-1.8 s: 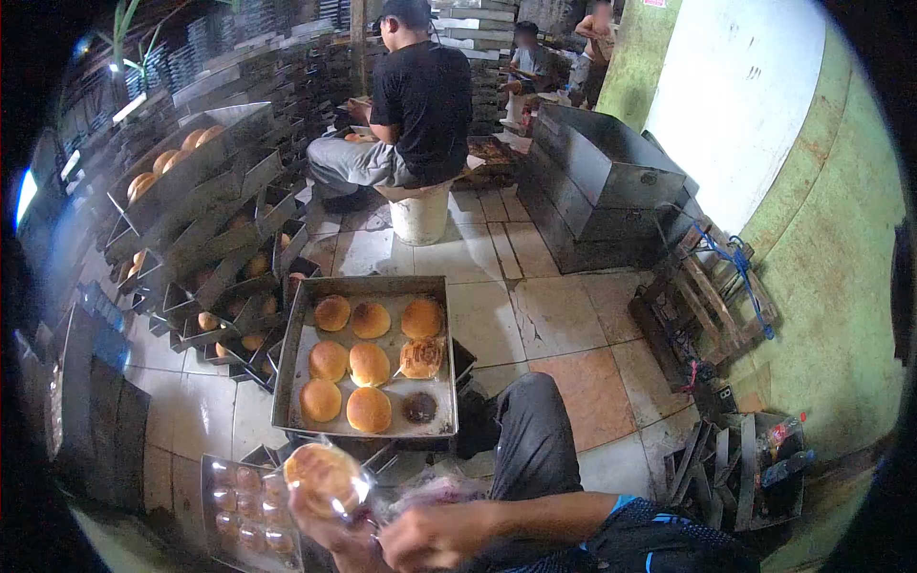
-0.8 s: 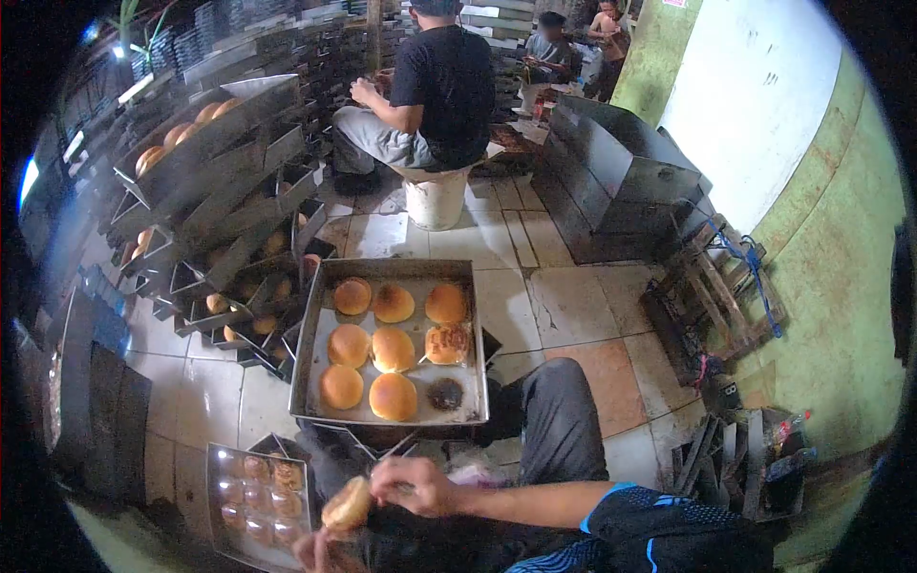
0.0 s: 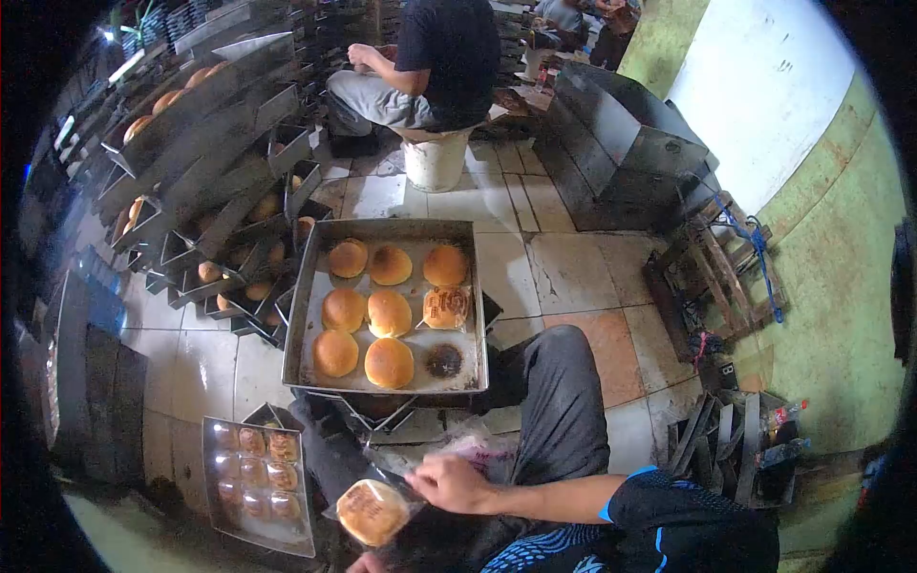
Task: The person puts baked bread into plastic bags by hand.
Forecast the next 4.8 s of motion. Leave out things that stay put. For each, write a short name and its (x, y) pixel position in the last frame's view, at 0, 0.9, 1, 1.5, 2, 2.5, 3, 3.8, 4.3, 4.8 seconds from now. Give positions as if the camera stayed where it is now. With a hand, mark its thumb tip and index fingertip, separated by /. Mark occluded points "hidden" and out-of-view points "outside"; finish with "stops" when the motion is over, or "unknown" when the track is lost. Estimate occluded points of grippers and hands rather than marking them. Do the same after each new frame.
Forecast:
bun in clear plastic bag: (372, 511) (435, 351) stops
round golden bun: (444, 265) (444, 265) (444, 265) (444, 265) (444, 265) (444, 265) (444, 265) (444, 265) (441, 264) (410, 419)
clear printed plastic bag: hidden (467, 450) (467, 450) (458, 446) (376, 405) (404, 419) (390, 425) (360, 404) (365, 412) (374, 443)
left hand: (362, 554)/(363, 553) (455, 464)/(451, 452) (455, 462)/(450, 458) (391, 440)/(396, 437) (304, 422)/(342, 406) (374, 404)/(364, 402) (366, 414)/(335, 400) (315, 422)/(320, 425) (314, 418)/(321, 421) (320, 441)/(327, 421)
right hand: (409, 480)/(427, 485) (477, 452)/(469, 440) (479, 453)/(475, 444) (492, 415)/(489, 409) (421, 386)/(407, 387) (414, 380)/(417, 366) (426, 405)/(407, 401) (396, 320)/(399, 311) (435, 272)/(440, 249) (430, 447)/(410, 405)

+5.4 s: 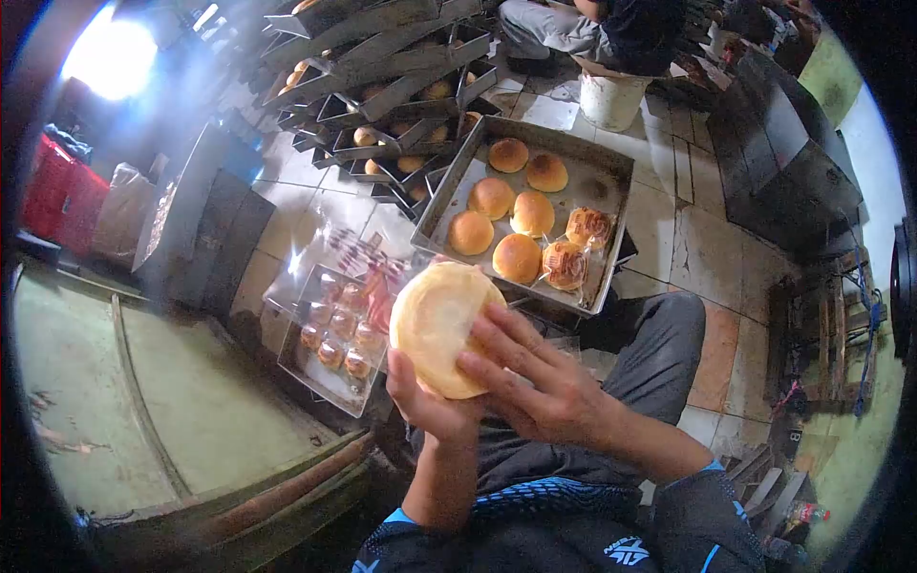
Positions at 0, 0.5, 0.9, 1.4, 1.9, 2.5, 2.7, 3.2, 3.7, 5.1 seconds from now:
round golden bun: (447, 329) (458, 310) (469, 309) (486, 352) (423, 326) (468, 312) (479, 345) (435, 343) (448, 359) (602, 183)
clear printed plastic bag: (351, 286) (475, 316) (469, 313) (486, 357) (434, 339) (482, 319) (489, 345) (441, 354) (451, 362) (602, 183)
left hand: (386, 357)/(418, 275) (464, 358)/(459, 291) (426, 316)/(441, 283) (437, 347)/(486, 329) (389, 348)/(390, 339) (380, 310)/(397, 280) (427, 328)/(413, 316) (400, 367)/(399, 362) (405, 379)/(411, 384) (537, 353)/(529, 356)
right hand: (494, 395)/(462, 356) (492, 391)/(462, 344) (491, 408)/(481, 398) (502, 365)/(507, 347) (468, 316)/(467, 310) (494, 279)/(488, 282) (507, 298)/(497, 302) (460, 341)/(463, 332) (483, 337)/(495, 355) (567, 359)/(567, 351)

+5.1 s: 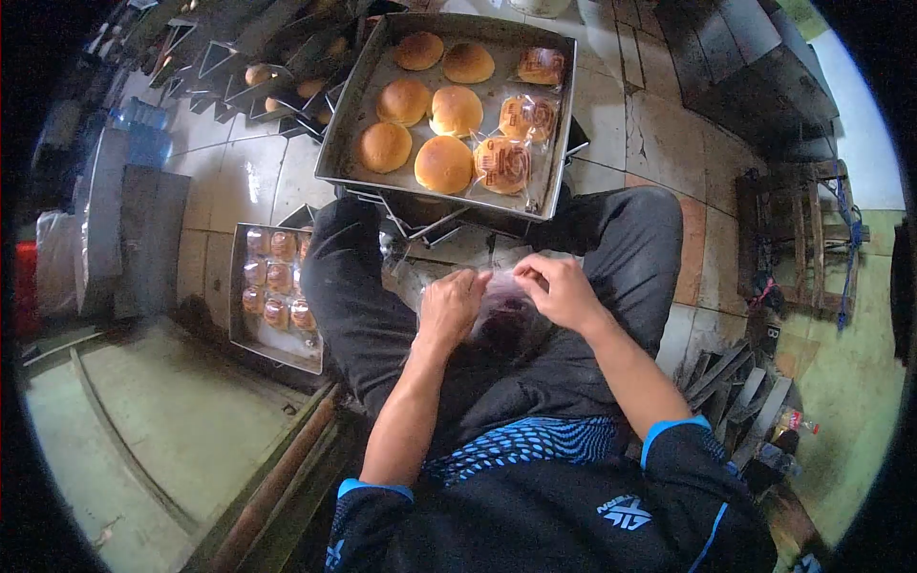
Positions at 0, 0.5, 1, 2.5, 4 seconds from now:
round golden bun with dark top: (467, 63) (467, 63) (467, 63) (373, 219) (410, 317)
clear printed plastic bag: (499, 291) (511, 276) (389, 214) (307, 244) (395, 333)
left hand: (484, 278)/(475, 281) (441, 265)/(445, 252) (399, 239)/(398, 228) (296, 256)/(327, 216) (371, 306)/(378, 279)
right hand: (521, 281)/(520, 271) (571, 219)/(564, 209) (483, 196)/(469, 157) (419, 269)/(402, 211) (431, 301)/(424, 282)

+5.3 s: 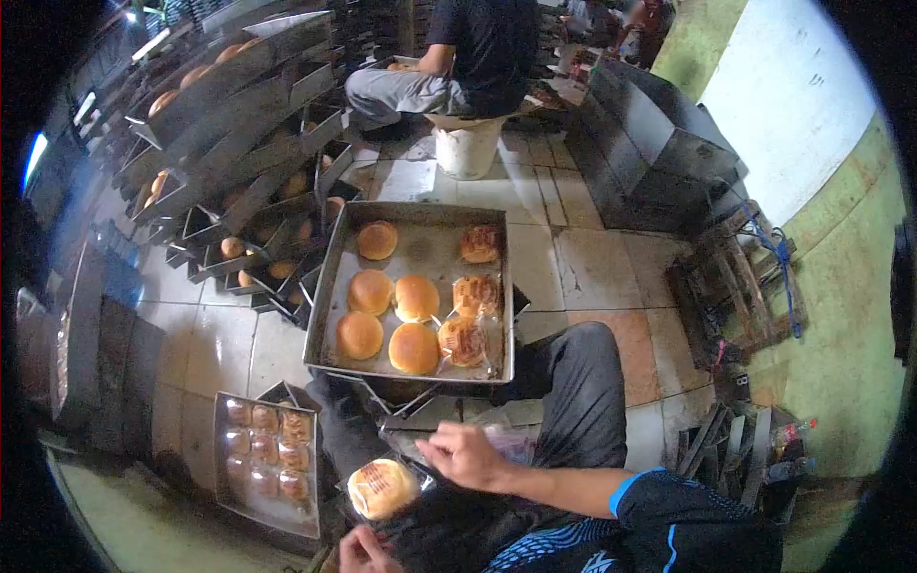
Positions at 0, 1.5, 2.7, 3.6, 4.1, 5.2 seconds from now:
round golden bun with dark top: (383, 488) (421, 239) stops
round golden bun: (375, 239) (375, 239) (356, 245) (369, 434) (334, 462) (359, 470)
clear printed plastic bag: (384, 487) (421, 239) stops
clear printed plastic bag: hidden (462, 411) (311, 428) (339, 434) (344, 468) (356, 477)
left hand: (362, 529)/(361, 524) (407, 417)/(412, 413) (294, 442)/(292, 439) (302, 450)/(321, 397) (314, 487)/(323, 432) (332, 501)/(328, 499)
right hand: (420, 454)/(433, 457) (512, 374)/(506, 368) (352, 252)/(364, 224) (416, 463)/(376, 430) (489, 535)/(458, 533) (399, 448)/(397, 440)

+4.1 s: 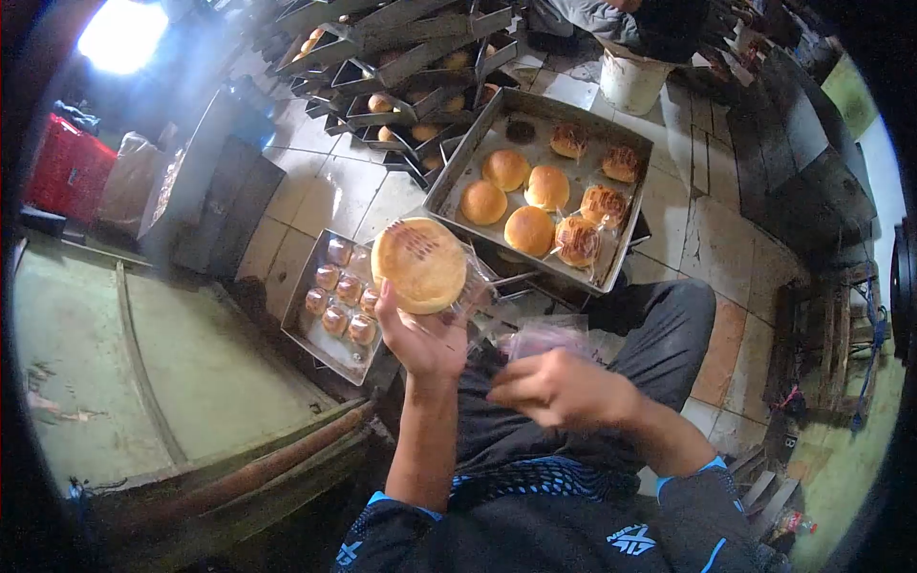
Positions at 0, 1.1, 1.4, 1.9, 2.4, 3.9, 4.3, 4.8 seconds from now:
round golden bun: (418, 265) (451, 300) (442, 295) (458, 350) (478, 264) (526, 127) stops
clear printed plastic bag: (426, 269) (459, 314) (451, 315) (462, 357) (482, 270) (526, 127) stops
clear printed plastic bag: hidden hidden hidden hidden hidden (564, 319) (572, 322) (565, 294)
left hand: (387, 286)/(419, 247) (396, 314)/(392, 314) (408, 306)/(405, 311) (411, 365)/(415, 372) (369, 284)/(376, 280) (531, 325)/(514, 339) (527, 343)/(507, 347) (469, 262)/(532, 275)
right hand: (521, 413)/(495, 397) (484, 283)/(485, 275) (461, 283)/(467, 281) (491, 337)/(504, 354) (471, 235)/(472, 228) (610, 291)/(608, 291) (635, 286)/(628, 288) (613, 313)/(612, 318)

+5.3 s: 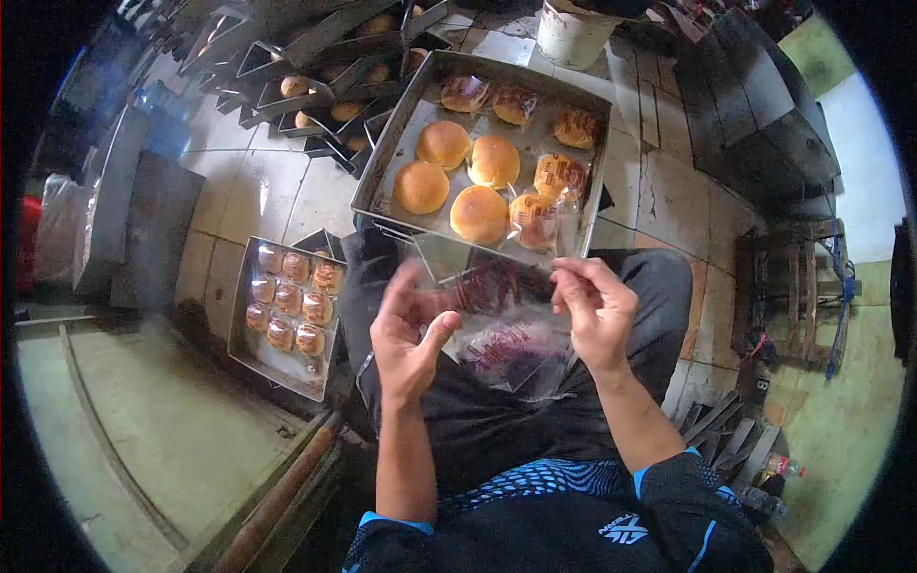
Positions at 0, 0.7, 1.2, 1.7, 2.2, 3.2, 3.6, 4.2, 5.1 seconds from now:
round golden bun: (493, 162) (497, 163) (507, 170) (583, 159) (596, 266) (520, 361) (475, 343) (410, 317) (416, 383)
round golden bun: (443, 145) (443, 145) (469, 141) (543, 128) (588, 177) stops
round golden bun: (420, 188) (420, 188) (432, 179) (491, 145) (535, 176) stops
clear printed plastic bag: (490, 286) (404, 324) (418, 295) (416, 288) (398, 287) (470, 362) (461, 349) (415, 328) (410, 400)
left hand: (450, 305)/(439, 285) (342, 293)/(349, 291) (349, 285)/(355, 279) (350, 284)/(357, 279) (353, 286)/(363, 281) (395, 333)/(401, 328) (374, 355)/(405, 275) (354, 343)/(390, 281) (368, 413)/(358, 401)
right hand: (556, 278)/(554, 269) (480, 128)/(493, 133) (515, 134)/(522, 150) (571, 118)/(562, 129) (620, 253)/(605, 247) (565, 380)/(537, 351) (513, 414)/(494, 360) (492, 443)/(475, 430) (474, 373)/(469, 359)

